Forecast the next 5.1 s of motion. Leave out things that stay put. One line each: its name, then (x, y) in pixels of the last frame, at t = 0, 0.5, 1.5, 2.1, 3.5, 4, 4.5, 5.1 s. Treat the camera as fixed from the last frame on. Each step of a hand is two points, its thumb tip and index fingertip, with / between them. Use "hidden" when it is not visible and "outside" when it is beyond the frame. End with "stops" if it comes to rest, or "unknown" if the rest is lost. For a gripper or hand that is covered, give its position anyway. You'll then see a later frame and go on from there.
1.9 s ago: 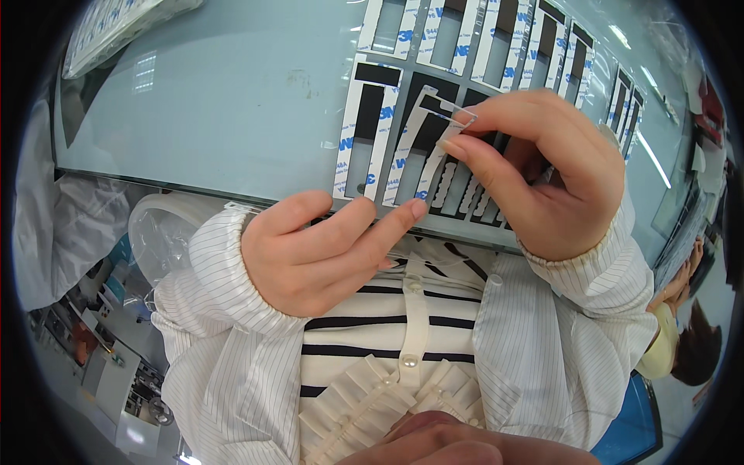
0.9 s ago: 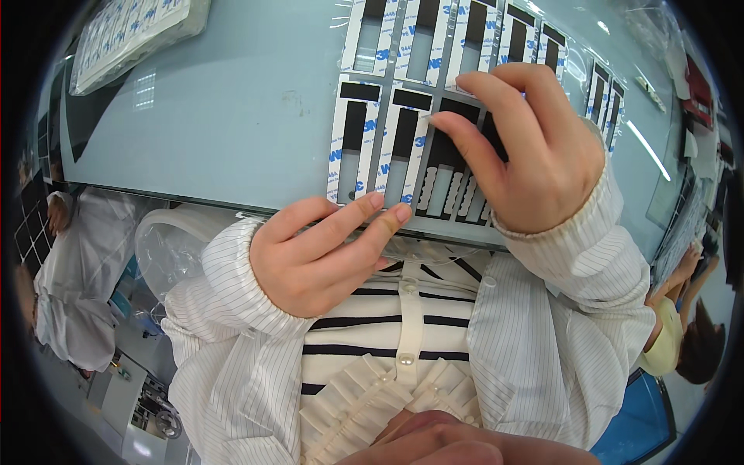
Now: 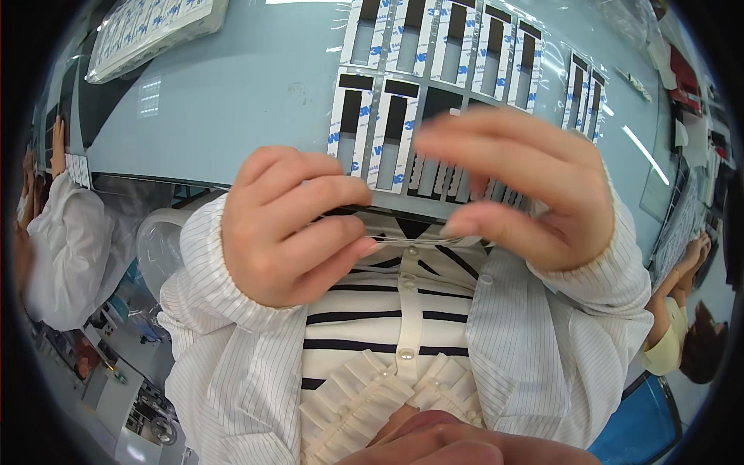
white 3M adhesive frame: hidden hidden (429, 276) (440, 258) (444, 148) (440, 147) (460, 149) (451, 152)
sheet of 3M adhesive frames: (413, 242) (406, 221) (385, 263) (397, 230) (424, 264) (422, 262) (421, 263) (416, 275)
left hand: (353, 242)/(344, 228) (349, 224)/(333, 209) (361, 292)/(374, 274) (354, 222)/(348, 210) (374, 249)/(356, 236) (369, 247)/(360, 231) (386, 248)/(369, 235) (362, 255)/(365, 233)
right hand: (451, 230)/(430, 135) (470, 224)/(462, 210) (437, 233)/(419, 218) (476, 260)/(472, 250) (473, 139)/(468, 123) (469, 138)/(462, 122) (487, 131)/(482, 116) (477, 133)/(474, 115)

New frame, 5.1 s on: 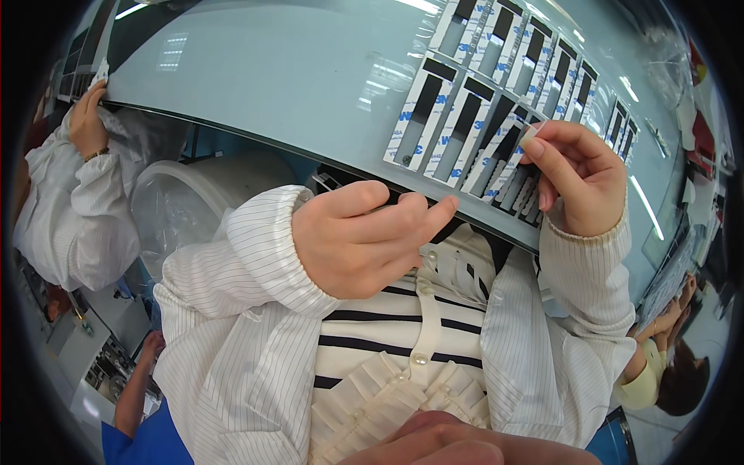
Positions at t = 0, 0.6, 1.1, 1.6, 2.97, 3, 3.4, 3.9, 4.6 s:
white 3M adhesive frame: (501, 157) (499, 156) (490, 157) (494, 158) (493, 153) (493, 153) (492, 147) (485, 152) (493, 150)
sheet of 3M adhesive frames: (448, 267) (453, 267) (452, 265) (450, 266) (461, 262) (462, 262) (462, 259) (463, 263) (474, 253)
left hand: (395, 238)/(404, 215) (415, 244)/(377, 235) (420, 252)/(367, 246) (402, 244)/(375, 230) (426, 235)/(405, 218) (428, 236)/(406, 219) (407, 237)/(412, 214) (408, 246)/(416, 222) (420, 242)/(426, 221)
right hand: (531, 145)/(529, 129) (530, 143)/(526, 129) (523, 147)/(522, 132) stops

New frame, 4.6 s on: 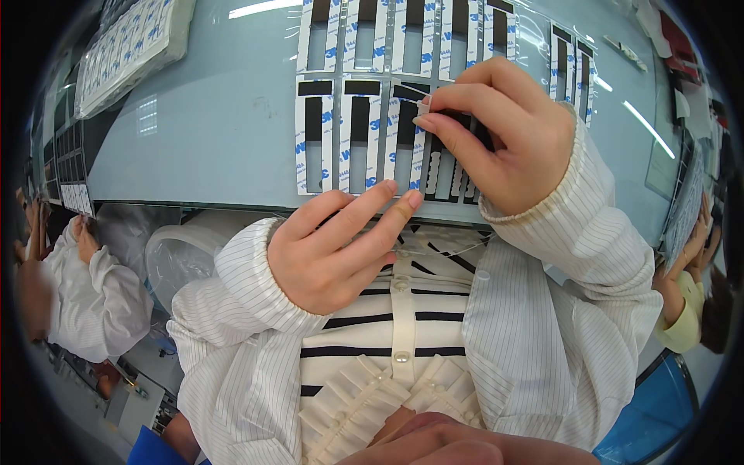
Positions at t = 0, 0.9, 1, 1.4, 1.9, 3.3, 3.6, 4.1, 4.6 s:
white 3M adhesive frame: hidden hidden hidden hidden hidden (471, 289) (467, 259) (495, 338) (454, 144)
sheet of 3M adhesive frames: (432, 248) (433, 266) (434, 251) (440, 248) (461, 269) (406, 294) (389, 259) (438, 232) (443, 252)
left hand: (373, 250)/(370, 230) (378, 264)/(379, 241) (373, 258)/(376, 231) (368, 259)/(360, 240) (394, 274)/(373, 252) (421, 298)/(419, 273) (406, 264)/(411, 230) (367, 224)/(345, 211) (365, 260)/(368, 246)
right hand: (438, 123)/(440, 108) (445, 207)/(411, 83) (432, 177)/(408, 71) (436, 221)/(400, 71) (497, 260)/(493, 243) (484, 282)/(483, 264) (495, 285)/(493, 288) (531, 348)/(532, 356) (483, 126)/(480, 114)

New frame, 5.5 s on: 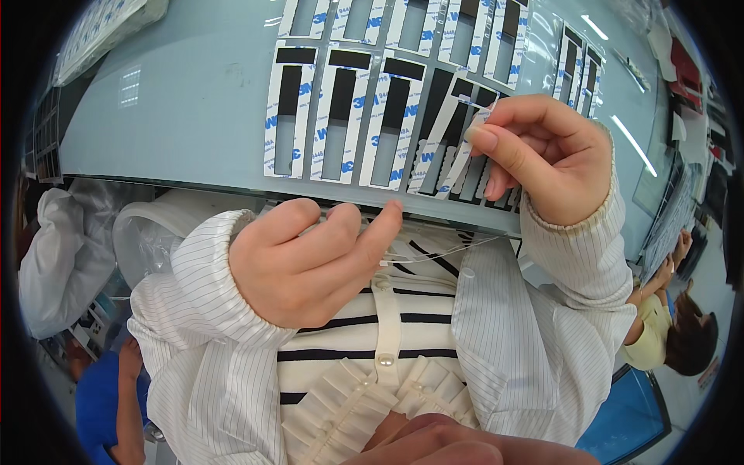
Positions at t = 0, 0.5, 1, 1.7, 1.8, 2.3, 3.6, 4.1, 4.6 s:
white 3M adhesive frame: (450, 138) (461, 135) (447, 136) (446, 136) (446, 136) (445, 136) (439, 137) (433, 138) (431, 139)
left hand: (350, 244)/(354, 226) (359, 240)/(363, 221) (351, 241)/(340, 234) (353, 241)/(334, 239) (355, 242)/(335, 240) (351, 228)/(349, 222) (372, 241)/(371, 235) (375, 250)/(379, 224) (376, 249)/(381, 222)
right hand: (482, 140)/(477, 123) (489, 137)/(485, 116) (478, 135)/(476, 116) (475, 135)/(475, 118) (475, 134)/(475, 118) (474, 134)/(472, 115) (474, 144)/(474, 121) (468, 131)/(474, 117) (465, 131)/(473, 119)

